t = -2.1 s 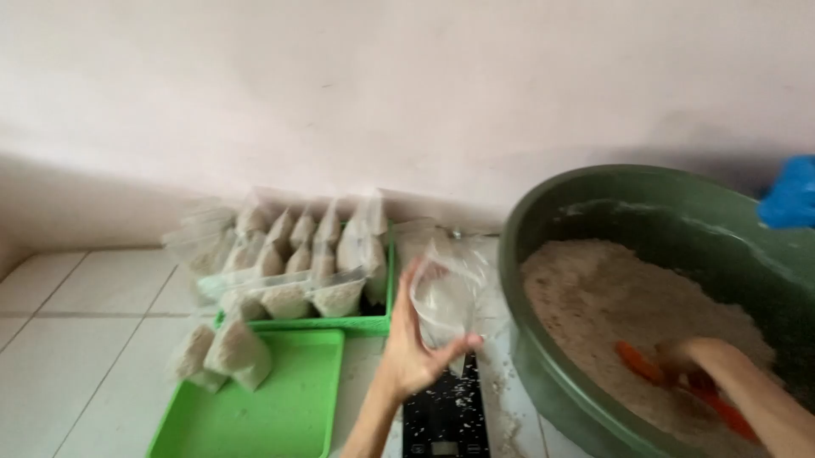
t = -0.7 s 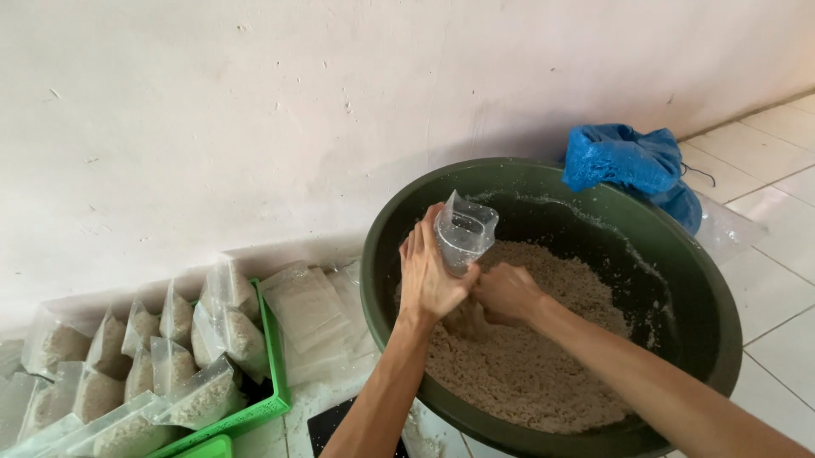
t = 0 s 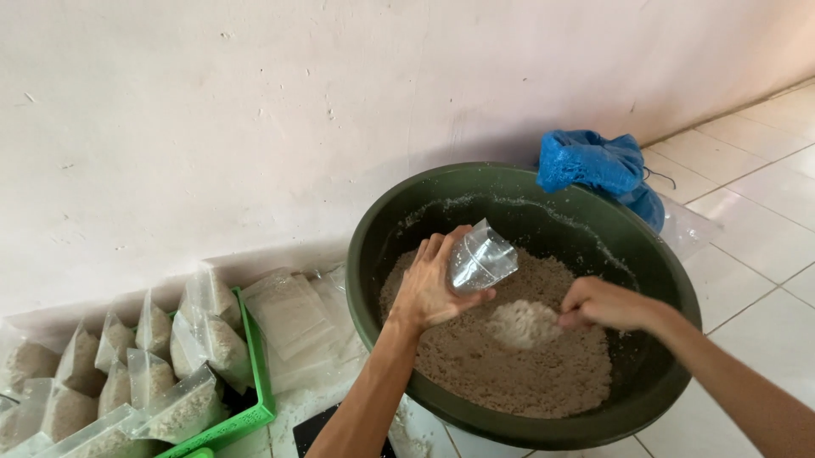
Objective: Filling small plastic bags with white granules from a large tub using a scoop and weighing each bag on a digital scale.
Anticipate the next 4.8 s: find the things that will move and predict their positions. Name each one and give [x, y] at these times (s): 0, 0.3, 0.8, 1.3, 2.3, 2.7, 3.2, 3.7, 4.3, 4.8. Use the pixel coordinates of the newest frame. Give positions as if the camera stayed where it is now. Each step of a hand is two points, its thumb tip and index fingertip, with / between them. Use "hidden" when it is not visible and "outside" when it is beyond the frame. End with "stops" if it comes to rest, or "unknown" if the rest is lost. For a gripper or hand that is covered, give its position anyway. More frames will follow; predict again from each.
clear plastic zip bag: [479, 261] [483, 271] [480, 274] [474, 269] [474, 269] [476, 270] [483, 275] [485, 283] [473, 261] [461, 251]
orange plastic scoop: [548, 323] [596, 252] [515, 244] [510, 228] [512, 350] [520, 355] [584, 268] [518, 254] [547, 279] [516, 353]
left hand: [491, 298]/[470, 229] [493, 319]/[463, 242] [493, 309]/[462, 254] [481, 302]/[455, 250] [472, 309]/[449, 249] [476, 316]/[452, 246] [478, 317]/[462, 256] [492, 322]/[469, 259] [475, 292]/[449, 245] [474, 278]/[443, 232]
right hand: [566, 320]/[594, 324] [612, 251]/[649, 263] [533, 240]/[548, 235] [524, 225]/[536, 216] [524, 344]/[524, 345] [524, 349]/[553, 365] [620, 266]/[643, 277] [527, 247]/[545, 249] [552, 262]/[562, 269] [533, 356]/[531, 341]

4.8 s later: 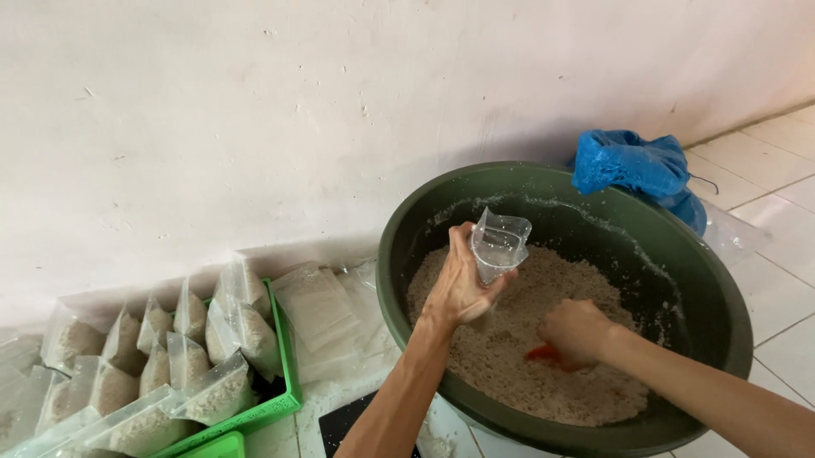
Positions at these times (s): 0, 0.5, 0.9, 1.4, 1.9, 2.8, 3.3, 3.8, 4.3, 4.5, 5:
clear plastic zip bag: [498, 247] [502, 252] [502, 258] [499, 261] [493, 250] [481, 243] [488, 249] [488, 255] [488, 262] [493, 254] [489, 245]
orange plastic scoop: [548, 354] [575, 359] [597, 300] [555, 228] [544, 207] [536, 345] [583, 280] [541, 231] [531, 179] [588, 175] [507, 336]
left hand: [510, 274]/[480, 228] [511, 279]/[480, 237] [507, 287]/[474, 237] [504, 289]/[468, 239] [498, 278]/[466, 243] [482, 271]/[454, 237] [491, 277]/[458, 239] [498, 292]/[466, 247] [498, 287]/[465, 248] [498, 286]/[466, 249] [502, 273]/[466, 236]
right hand: [566, 358]/[563, 343] [603, 347]/[609, 347] [617, 294]/[641, 316] [583, 229]/[604, 242] [567, 219]/[576, 231] [553, 338]/[560, 348] [605, 273]/[625, 294] [566, 207]/[584, 224] [507, 213]/[510, 215] [549, 203]/[555, 211] [511, 339]/[520, 322]

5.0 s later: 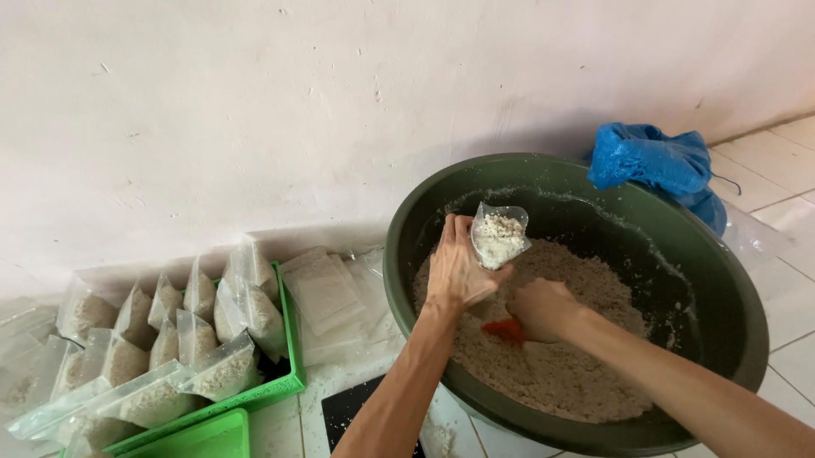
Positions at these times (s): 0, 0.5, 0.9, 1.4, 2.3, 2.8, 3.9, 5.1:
clear plastic zip bag: [499, 238] [502, 242] [501, 249] [501, 243] [486, 234] [496, 224] [515, 204] [539, 202]
orange plastic scoop: [513, 331] [594, 275] [566, 206] [559, 260] [539, 317] stops
left hand: [511, 266]/[476, 228] [508, 272]/[474, 231] [509, 278]/[475, 233] [511, 272]/[480, 233] [522, 258]/[459, 193] [525, 263]/[486, 203] [515, 260]/[491, 221] [504, 246]/[499, 217]
right hand: [517, 334]/[527, 317] [621, 268]/[625, 275] [586, 200]/[618, 220] [573, 263]/[586, 263] [485, 305]/[477, 260] [478, 295]/[490, 239] [515, 258]/[517, 205] [506, 242]/[529, 198]

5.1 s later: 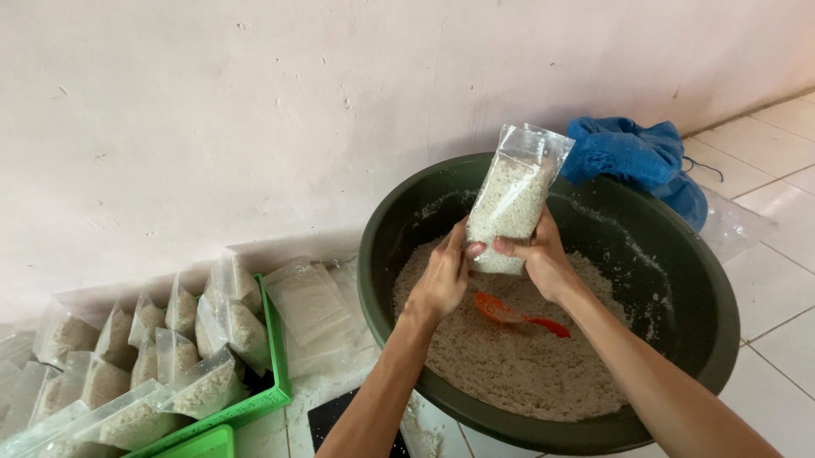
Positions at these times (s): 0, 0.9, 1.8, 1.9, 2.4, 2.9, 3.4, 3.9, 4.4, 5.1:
clear plastic zip bag: [513, 201] [504, 206] [522, 194] [526, 196] [517, 204] [493, 212] [506, 217] [456, 209] stops
orange plastic scoop: [520, 317] [520, 317] [520, 317] [520, 317] [520, 317] [520, 317] [520, 317] [520, 317] [513, 297] [485, 289]
left hand: [481, 247]/[476, 218] [506, 277]/[469, 220] [498, 276]/[464, 207] [507, 288]/[471, 204] [492, 278]/[467, 216] [501, 268]/[471, 214] [497, 275]/[473, 219] [471, 247]/[427, 213] [468, 246]/[424, 213] [464, 249]/[421, 221]
right hand: [482, 243]/[504, 197] [470, 256]/[503, 192] [480, 230]/[528, 181] [475, 227]/[534, 186] [467, 232]/[514, 198] [480, 259]/[500, 185] [504, 271]/[507, 203] [529, 316]/[542, 321] [527, 293]/[538, 287] [514, 280]/[522, 284]

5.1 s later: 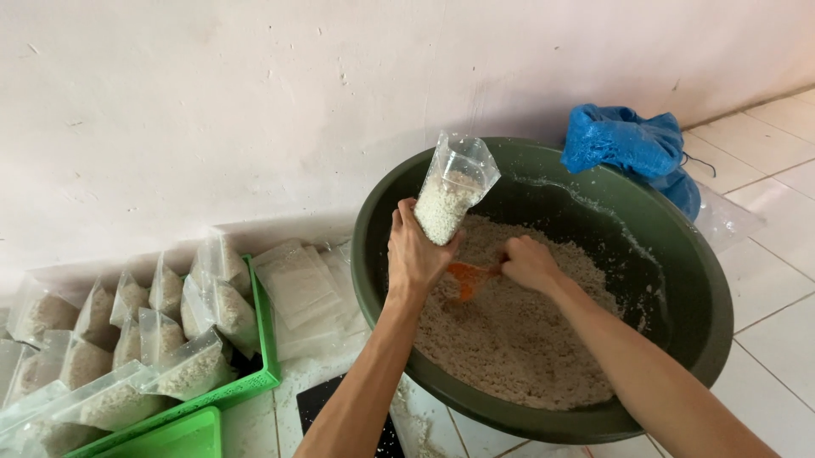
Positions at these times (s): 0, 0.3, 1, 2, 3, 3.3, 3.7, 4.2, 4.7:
clear plastic zip bag: [453, 191] [459, 195] [480, 204] [513, 213] [492, 224] [530, 212] [476, 286] [513, 216] [481, 287]
orange plastic scoop: [481, 275] [516, 229] [562, 137] [539, 312] stops
left hand: [461, 235]/[419, 205] [464, 240]/[424, 209] [475, 254]/[438, 217] [518, 281]/[479, 210] [494, 247]/[463, 223] [454, 217]/[431, 204] [461, 217]/[441, 222] [452, 208]/[430, 199] [451, 208]/[438, 210]
right hand: [508, 267]/[515, 272] [545, 228]/[547, 237] [599, 135]/[600, 129] [480, 222]/[517, 189] [477, 281]/[480, 222] [498, 266]/[510, 208] [472, 322]/[470, 275] [483, 249]/[507, 203] [478, 305]/[471, 260]

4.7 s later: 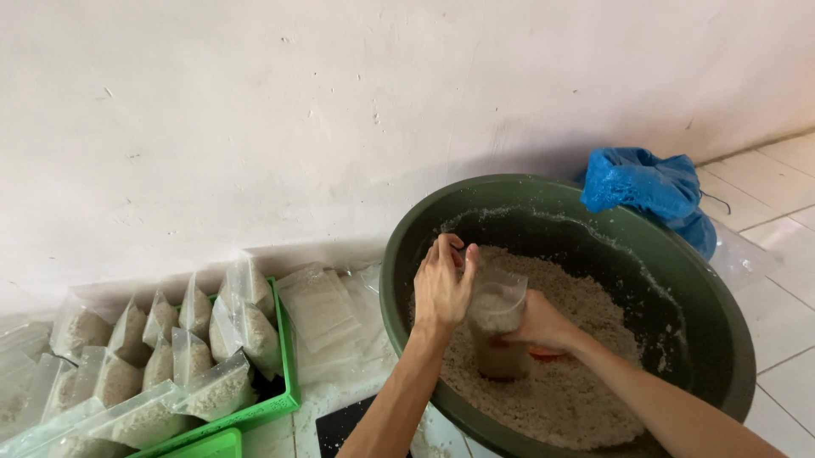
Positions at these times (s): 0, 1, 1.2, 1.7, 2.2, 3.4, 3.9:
clear plastic zip bag: [498, 324] [532, 257] [565, 258] [600, 260] [611, 260] [611, 265] [597, 274]
left hand: [473, 250]/[460, 250] [518, 332]/[484, 292] [539, 314]/[504, 290] [492, 321]/[505, 289] [511, 324]/[503, 288] [517, 345]/[506, 259] [532, 334]/[542, 288]
right hand: [495, 342]/[488, 296] [517, 319]/[524, 267] [530, 318]/[552, 269] [551, 301]/[594, 272] [558, 304]/[597, 269] [576, 310]/[605, 276] [545, 321]/[598, 271]

